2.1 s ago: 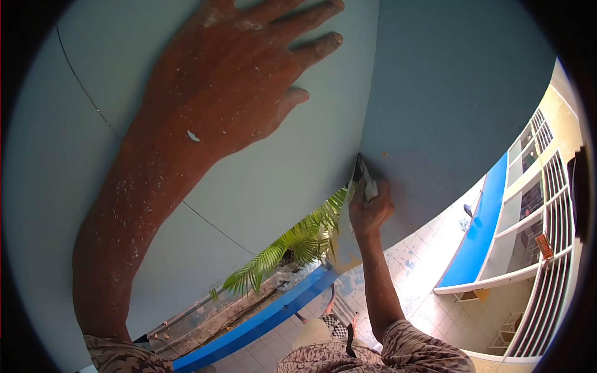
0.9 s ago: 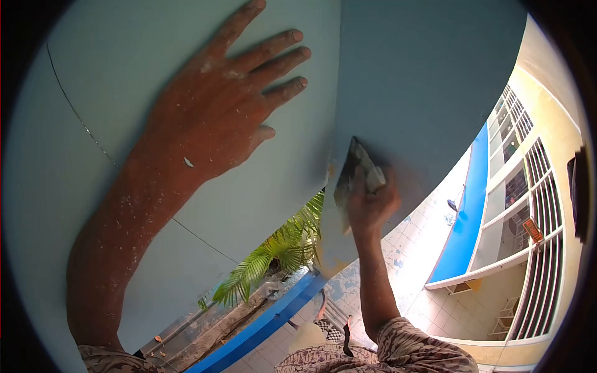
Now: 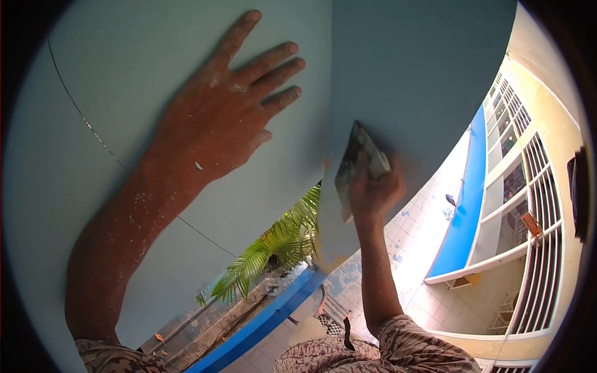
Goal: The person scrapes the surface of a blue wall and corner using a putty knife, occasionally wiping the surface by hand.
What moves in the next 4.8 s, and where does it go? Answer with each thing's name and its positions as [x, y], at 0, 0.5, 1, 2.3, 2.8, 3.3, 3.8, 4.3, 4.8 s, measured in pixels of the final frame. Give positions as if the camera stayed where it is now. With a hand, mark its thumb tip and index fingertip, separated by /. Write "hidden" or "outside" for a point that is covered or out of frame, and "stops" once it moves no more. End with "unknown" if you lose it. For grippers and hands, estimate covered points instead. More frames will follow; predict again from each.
wide metal putty knife: [359, 161] [385, 187] [357, 155] [368, 159] [406, 196] [393, 178] [394, 185] [368, 158] [367, 169]
right hand: [369, 158]/[380, 165] [391, 170]/[398, 179] [362, 150]/[375, 143] [369, 149]/[382, 156] [417, 183]/[423, 195] [398, 166]/[406, 169] [402, 172]/[409, 176] [374, 148]/[382, 144] [373, 158]/[384, 163]

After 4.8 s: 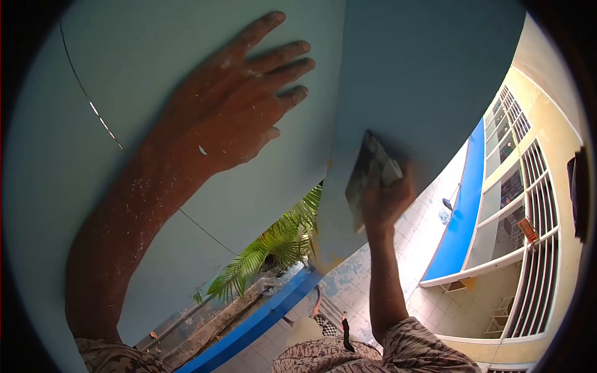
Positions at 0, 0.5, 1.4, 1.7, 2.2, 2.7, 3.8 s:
wide metal putty knife: [370, 172] [359, 172] [351, 172] [348, 163] [345, 176] [347, 173] [346, 188]
left hand: [276, 123]/[295, 91] [286, 135]/[304, 97] [288, 130]/[306, 93] [290, 125]/[305, 89] unknown
right hand: [377, 161]/[387, 166] [364, 165]/[376, 171] [354, 166]/[366, 165] [350, 158]/[363, 159] [347, 168]/[358, 170] [349, 168]/[360, 170] [345, 187]/[353, 189]

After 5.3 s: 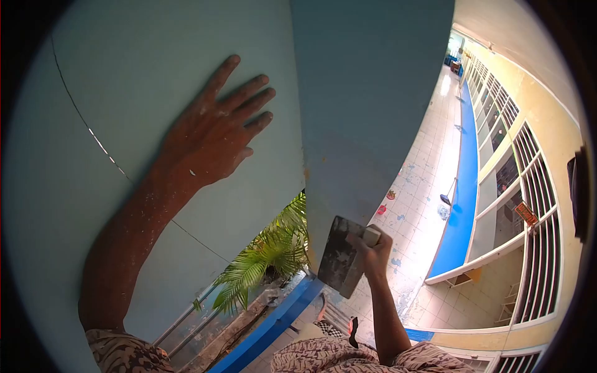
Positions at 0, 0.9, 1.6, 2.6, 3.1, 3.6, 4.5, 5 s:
wide metal putty knife: [346, 256] [373, 252] [388, 255] [366, 170] [363, 175] [362, 188] [356, 176] [356, 177]
left hand: [247, 151]/[263, 119] [286, 157]/[289, 118] [316, 201]/[309, 194] [324, 154]/[323, 122] [368, 197]/[357, 158] [366, 203]/[371, 173] [371, 183]/[375, 159] [374, 190]/[379, 159]
right hand: [350, 236]/[355, 238] [385, 233]/[390, 242] [407, 239]/[408, 248] [374, 157]/[382, 160] [379, 179]/[384, 181] unknown

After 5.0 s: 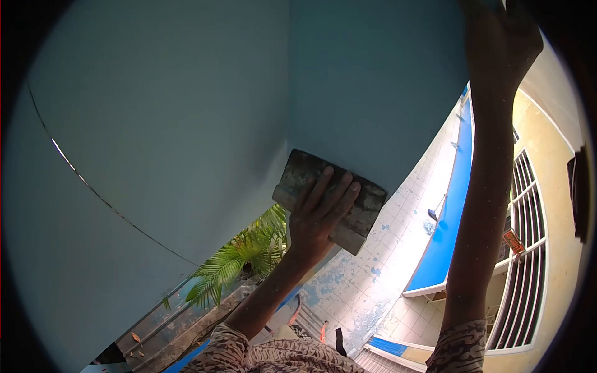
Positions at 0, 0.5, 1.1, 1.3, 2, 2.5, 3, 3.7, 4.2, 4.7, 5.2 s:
wide metal putty knife: [330, 200] [334, 210] [343, 223] [346, 216] [349, 201] [343, 213] [336, 179] [338, 203] [327, 179] [334, 187] [338, 187]
left hand: [349, 214]/[358, 184] [349, 218]/[356, 187] [359, 228]/[361, 195] [362, 217]/[363, 180] [360, 218]/[352, 176] [356, 224]/[356, 176] [351, 199]/[343, 152] [342, 211]/[337, 166] [335, 204]/[330, 156] [335, 198]/[336, 150] [345, 206]/[348, 159]

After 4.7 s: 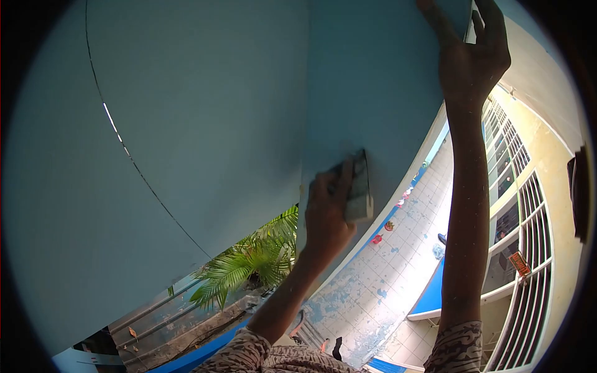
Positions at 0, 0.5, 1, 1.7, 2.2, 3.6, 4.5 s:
wide metal putty knife: [346, 190] [349, 190] [351, 186] [351, 205] [350, 203] [364, 170] [356, 193]
left hand: [346, 202]/[349, 158] [354, 209]/[359, 165] [352, 193]/[358, 152] [361, 211]/[364, 170] [358, 222]/[369, 183] [376, 192]/[389, 144] [362, 207]/[388, 174]
right hand: outside [420, 5]/outside [420, 7]/outside [432, 7]/outside [430, 8]/outside [437, 2]/outside outside

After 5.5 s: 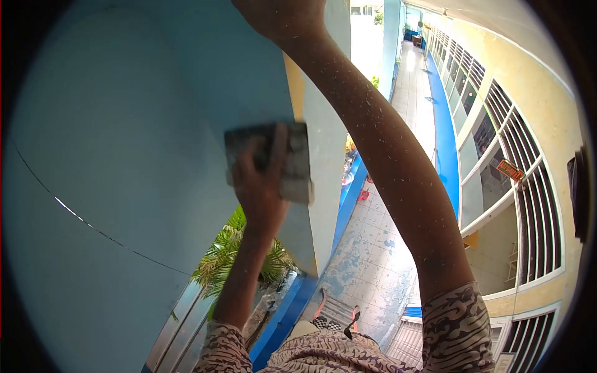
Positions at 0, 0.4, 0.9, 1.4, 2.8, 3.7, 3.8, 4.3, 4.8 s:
wide metal putty knife: [270, 162] [272, 177] [269, 169] [254, 144] [261, 142] [257, 118] [269, 171] [270, 178] [265, 141]
left hand: [284, 166]/[282, 124] [284, 177]/[281, 139] [282, 171]/[278, 129] [271, 152]/[264, 106] [281, 161]/[276, 113] [276, 132]/[272, 78] [285, 168]/[282, 123] [287, 183]/[289, 141] [286, 154]/[279, 100]

